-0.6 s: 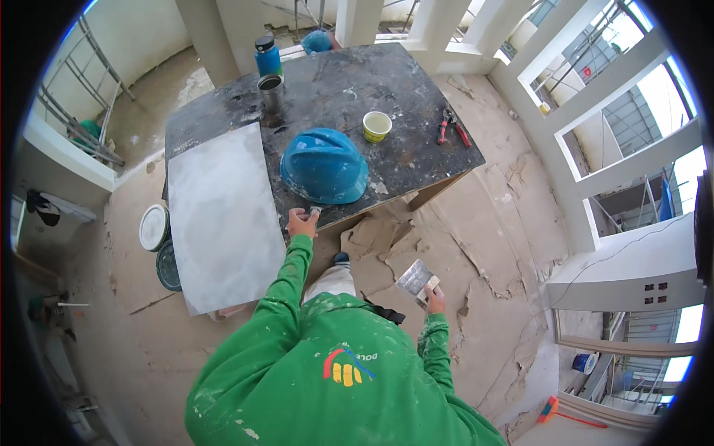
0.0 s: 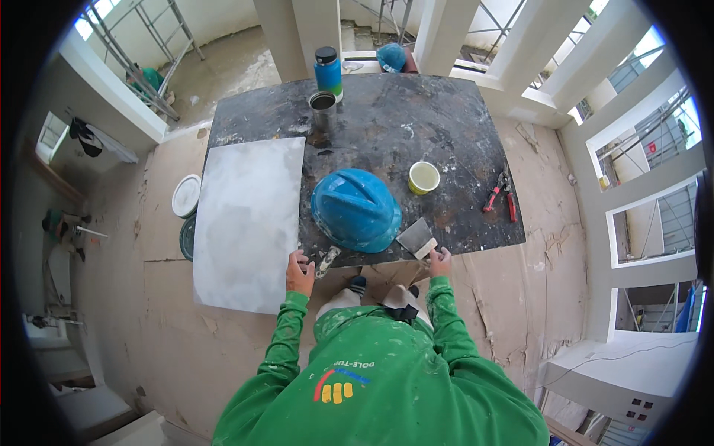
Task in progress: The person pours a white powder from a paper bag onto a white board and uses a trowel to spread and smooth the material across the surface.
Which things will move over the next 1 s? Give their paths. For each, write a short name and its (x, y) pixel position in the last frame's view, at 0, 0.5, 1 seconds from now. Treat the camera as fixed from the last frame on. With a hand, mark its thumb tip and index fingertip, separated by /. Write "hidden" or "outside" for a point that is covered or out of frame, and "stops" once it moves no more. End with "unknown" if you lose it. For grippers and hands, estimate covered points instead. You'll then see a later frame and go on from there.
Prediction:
wide putty knife with pale handle: (418, 239) (404, 241) (404, 241)
left hand: (311, 266)/(301, 254) (347, 270)/(330, 258) (327, 120)/(294, 99)
right hand: (429, 251)/(434, 248) (434, 319)/(442, 318) (440, 321)/(452, 326)

